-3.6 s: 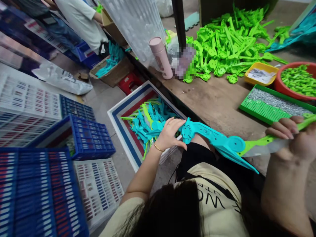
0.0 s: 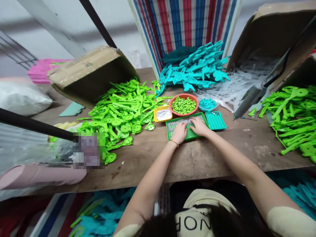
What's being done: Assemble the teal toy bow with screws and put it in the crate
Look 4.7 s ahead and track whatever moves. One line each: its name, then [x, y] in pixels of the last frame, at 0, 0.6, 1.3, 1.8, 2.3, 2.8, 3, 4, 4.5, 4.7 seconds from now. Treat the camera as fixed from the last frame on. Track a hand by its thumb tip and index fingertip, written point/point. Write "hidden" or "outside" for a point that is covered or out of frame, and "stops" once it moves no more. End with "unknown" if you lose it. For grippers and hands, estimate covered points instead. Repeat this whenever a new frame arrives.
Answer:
green screw tray: [187, 128] [187, 129] [190, 128] [189, 128] [192, 130] [193, 130] [192, 130] stops
left hand: [186, 130]/[187, 125] [179, 133]/[182, 128] [174, 132]/[177, 127] [170, 131]/[170, 124] [172, 132]/[172, 124] [172, 132]/[172, 125] [172, 132]/[172, 125] [168, 131]/[169, 126] [165, 128]/[165, 129] [171, 125]/[172, 126]
right hand: [191, 127]/[191, 123] [190, 130]/[185, 129] [182, 131]/[183, 127] [178, 135]/[173, 132] [182, 137]/[176, 134] [181, 138]/[182, 134] [180, 138]/[179, 140] [182, 135]/[178, 134] [179, 139]/[175, 137] [196, 136]/[193, 134]

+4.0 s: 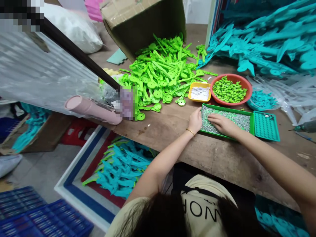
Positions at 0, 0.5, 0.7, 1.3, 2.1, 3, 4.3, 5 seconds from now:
left hand: [197, 111]/[200, 107] [194, 107]/[194, 108] [203, 107]/[203, 108] [195, 145]/[193, 145] [197, 142]/[195, 143] [202, 117]/[210, 114] [200, 116]/[205, 111] [200, 115]/[205, 111]
right hand: [212, 123]/[206, 119] [207, 126]/[202, 122] [228, 131]/[224, 127] [210, 126]/[211, 127] [224, 125]/[224, 124] [208, 125]/[210, 122] [209, 123]/[206, 123] [218, 128]/[219, 120]

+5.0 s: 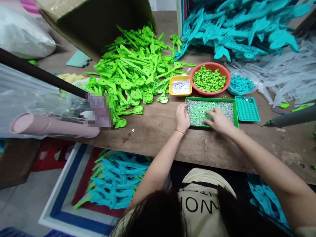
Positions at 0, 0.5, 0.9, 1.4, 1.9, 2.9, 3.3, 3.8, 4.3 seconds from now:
right hand: [204, 119]/[204, 111] [217, 117]/[218, 112] [217, 125]/[218, 123] [200, 117]/[198, 118] [187, 119]/[186, 112] [190, 115]/[188, 111] [195, 117]/[191, 110] [192, 124]/[189, 126] [194, 121]/[190, 116]

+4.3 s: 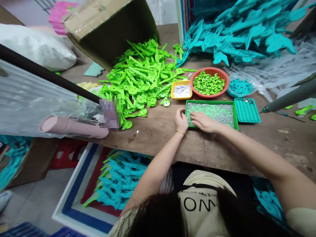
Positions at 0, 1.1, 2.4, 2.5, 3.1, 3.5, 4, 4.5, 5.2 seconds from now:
right hand: [194, 123]/[191, 118] [204, 115]/[213, 105] [203, 124]/[204, 124] [203, 124]/[203, 125] [205, 125]/[206, 125] [200, 123]/[203, 120] [216, 115]/[220, 113] [217, 119]/[218, 118] [217, 114]/[214, 112]

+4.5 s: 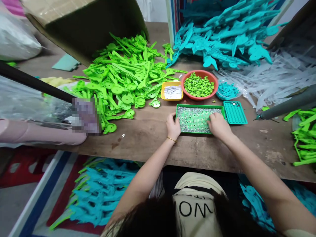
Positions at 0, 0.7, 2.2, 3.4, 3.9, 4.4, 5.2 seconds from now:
green screw tray: [200, 119] [200, 120] [201, 120] [201, 112] [200, 121] [201, 121] [205, 123]
left hand: [177, 118]/[177, 114] [178, 117]/[177, 114] [175, 115]/[176, 114] [179, 114]/[179, 115] [179, 133]/[180, 133] [179, 134]/[177, 133] [151, 92]/[152, 93]
right hand: [207, 121]/[208, 120] [207, 117]/[205, 114] [190, 124]/[192, 119] [226, 120]/[224, 117] [218, 126]/[215, 127] [184, 123]/[181, 123] [187, 59]/[187, 56]

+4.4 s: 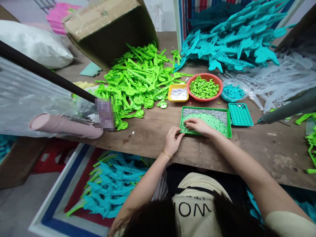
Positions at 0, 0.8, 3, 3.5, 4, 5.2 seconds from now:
pile of teal plastic bow parts: [230, 43] [230, 43] [230, 43] [209, 54] [215, 21] [223, 40]
left hand: [183, 134]/[182, 132] [160, 94]/[161, 95] [178, 33]/[179, 35] [192, 43]/[184, 40] [182, 23]/[181, 25] outside
right hand: [188, 124]/[186, 123] [193, 64]/[193, 61] [231, 8]/[237, 2] [228, 28]/[246, 24] outside outside

